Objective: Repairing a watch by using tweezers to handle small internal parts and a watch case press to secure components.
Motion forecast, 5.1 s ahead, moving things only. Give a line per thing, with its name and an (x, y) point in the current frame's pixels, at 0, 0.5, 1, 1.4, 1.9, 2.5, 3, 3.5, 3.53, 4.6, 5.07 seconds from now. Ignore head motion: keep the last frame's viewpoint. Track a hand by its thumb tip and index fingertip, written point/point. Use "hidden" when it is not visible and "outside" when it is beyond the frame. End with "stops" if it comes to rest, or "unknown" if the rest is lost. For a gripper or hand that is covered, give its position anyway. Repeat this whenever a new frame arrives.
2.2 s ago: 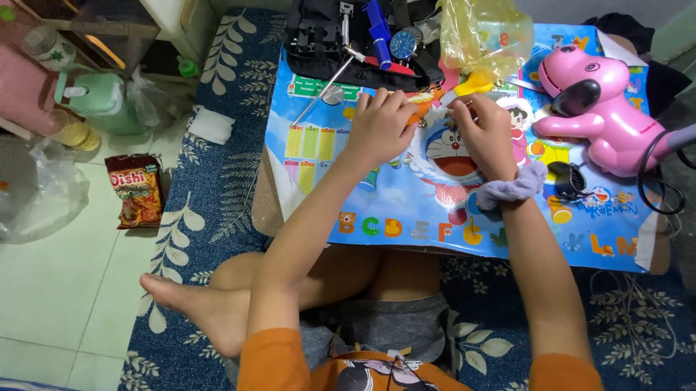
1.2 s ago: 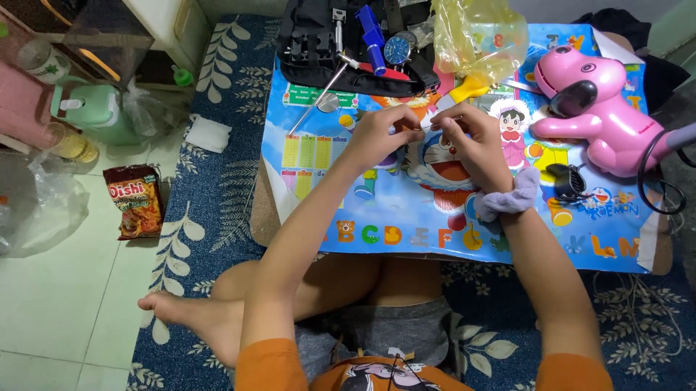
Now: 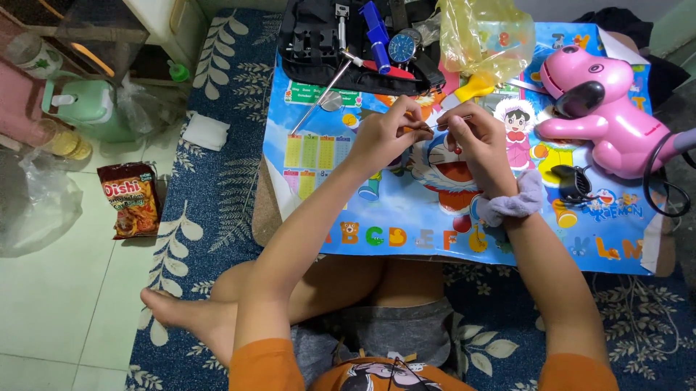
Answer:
brown watch strap: (405, 127) (402, 127) (403, 127) (403, 129) (404, 130) (409, 133) (416, 138) (414, 132) (414, 132) (394, 122) (394, 120)
thin metal pin tool: (446, 124) (442, 127) (443, 126) (442, 127) (446, 127) (447, 126) (444, 129) (444, 125) (444, 124) (452, 117) (403, 184)
left hand: (428, 132)/(421, 121) (431, 133)/(420, 116) (431, 136)/(420, 118) (432, 138)/(423, 117) (431, 138)/(424, 115) (424, 135)/(425, 119) (432, 145)/(435, 120) (433, 140)/(431, 115) (432, 139)/(430, 115) (423, 128)/(423, 122) (420, 123)/(419, 115)
right hand: (453, 116)/(439, 122) (453, 118)/(438, 124) (458, 118)/(441, 122) (456, 118)/(441, 124) (453, 118)/(439, 123) (437, 123)/(435, 127) (451, 115)/(451, 140) (454, 113)/(453, 139) (454, 113)/(453, 140) (456, 116)/(453, 122) (431, 142)/(430, 142)

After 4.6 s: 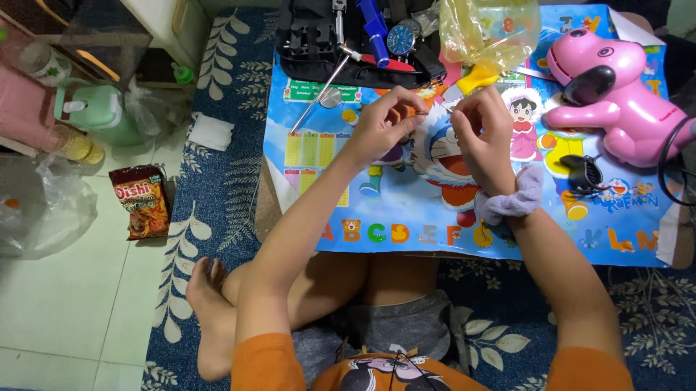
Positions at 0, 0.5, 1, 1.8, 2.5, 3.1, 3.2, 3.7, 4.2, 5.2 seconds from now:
brown watch strap: (394, 115) (394, 113) (391, 115) (401, 118) (406, 125) (412, 130) (411, 131) (411, 131) (405, 122) (413, 133)
thin metal pin tool: (448, 109) (399, 179) (354, 242) stops
left hand: (424, 120)/(423, 114) (420, 116)/(419, 107) (423, 112)/(419, 102) (427, 112)/(418, 105) (435, 127)/(431, 121) (440, 140)/(438, 133) (439, 138)/(438, 133) (436, 142)/(439, 134) (431, 126)/(432, 118) (423, 141)/(421, 129)
right hand: (456, 106)/(455, 113) (433, 135)/(432, 134) (468, 104)/(478, 99) (457, 129)/(454, 119) (449, 134)/(446, 126) (447, 129)/(440, 120) (447, 126)/(443, 116) (442, 124)/(440, 121) (441, 123)/(439, 118) (450, 117)/(446, 114)

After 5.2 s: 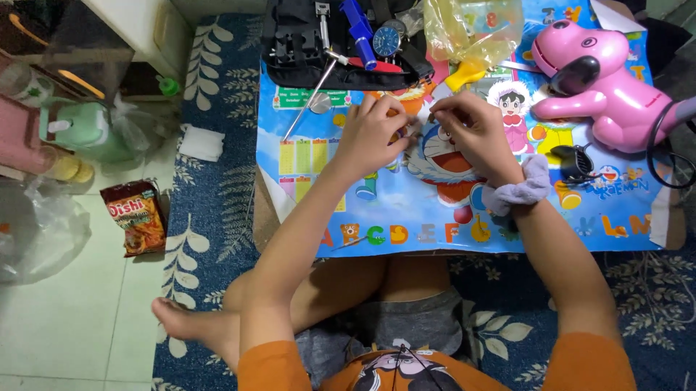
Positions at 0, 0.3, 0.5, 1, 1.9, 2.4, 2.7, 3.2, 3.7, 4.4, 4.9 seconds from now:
left hand: (413, 137)/(410, 126) (409, 138)/(413, 130) (408, 134)/(413, 130) (401, 137)/(412, 130) (416, 126)/(423, 120) (420, 127)/(425, 117) (421, 127)/(425, 117) (422, 128)/(424, 117) (420, 127)/(423, 121) stops
right hand: (437, 112)/(433, 109) (439, 114)/(430, 110) (434, 117)/(427, 114) (430, 121)/(423, 118) (432, 120)/(427, 116) (431, 121)/(433, 111) (430, 124)/(433, 113) (429, 123)/(433, 114) (433, 124)/(425, 116) (434, 124)/(428, 121) (431, 129)/(426, 124)

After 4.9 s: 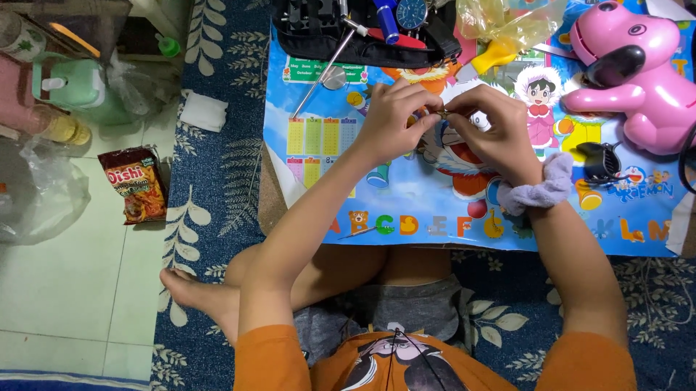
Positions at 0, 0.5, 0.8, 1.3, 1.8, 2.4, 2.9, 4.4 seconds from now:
small metal watch buckle: (444, 113) (444, 113) (443, 113) (459, 103) (459, 103) (459, 103) hidden (438, 114)
left hand: (438, 114)/(443, 111) (441, 115)/(442, 112) (439, 117)/(441, 113) (431, 123)/(433, 121) (431, 114)/(432, 111) (435, 123)/(436, 122) (435, 123)/(436, 120) (426, 121)/(434, 113)
right hand: (451, 114)/(447, 108) (452, 115)/(448, 109) (451, 116)/(447, 110) (467, 108)/(469, 95) (523, 85)/(525, 78) (512, 84)/(516, 84) (456, 105)/(456, 92) (438, 109)/(431, 108)

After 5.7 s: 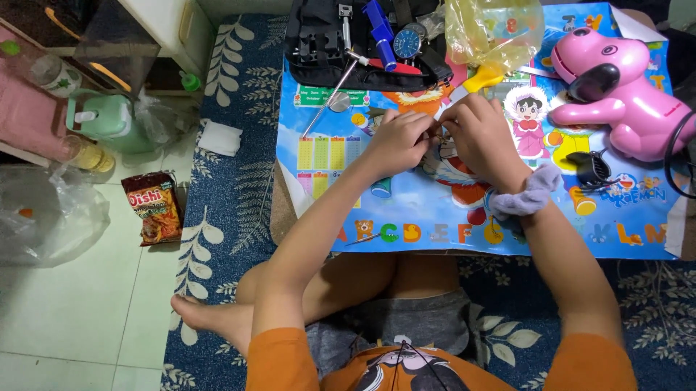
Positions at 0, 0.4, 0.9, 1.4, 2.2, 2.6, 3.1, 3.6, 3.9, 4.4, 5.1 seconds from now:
left hand: (434, 138)/(434, 135) (431, 138)/(434, 138) (429, 138)/(433, 138) (432, 138)/(435, 137) (436, 135)/(436, 132) (436, 131)/(436, 128) (438, 123)/(439, 118) (436, 124)/(435, 123) (437, 130)/(437, 125) (434, 131)/(434, 124) (432, 129)/(434, 130)
right hand: (444, 117)/(442, 118) (442, 120)/(448, 119) (446, 124)/(448, 123) (447, 128)/(444, 128) (464, 105)/(457, 102) (449, 117)/(442, 116) (452, 112)/(442, 109) (451, 112)/(442, 109) (449, 116)/(448, 111) (445, 119)/(447, 113) (473, 104)/(470, 79)

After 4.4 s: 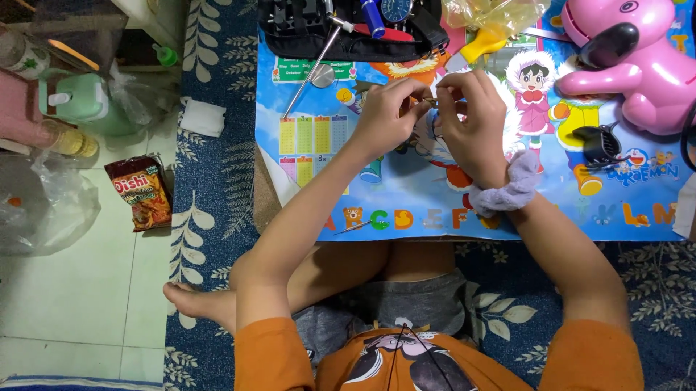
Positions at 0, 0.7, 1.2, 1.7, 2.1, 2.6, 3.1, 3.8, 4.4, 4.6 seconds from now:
brown watch strap: (411, 104) (410, 105) (413, 109) (415, 109) (417, 108) (418, 111) (413, 110) (403, 104) (396, 97) (395, 98)
left hand: (428, 107)/(428, 99) (426, 105)/(428, 106) (430, 108)/(431, 103) (428, 111)/(431, 105) (428, 111)/(431, 106) (430, 110)/(431, 107) (427, 109)/(427, 105) (427, 102)/(427, 105) (419, 93)/(423, 91) (419, 93)/(422, 91)
right hand: (439, 94)/(441, 88) (471, 75)/(468, 46) (452, 83)/(450, 75) (440, 98)/(437, 98) (441, 96)/(438, 98) (443, 98)/(439, 99) (438, 100)/(430, 96) (436, 109)/(428, 90) (451, 96)/(442, 86) (439, 108)/(433, 99)

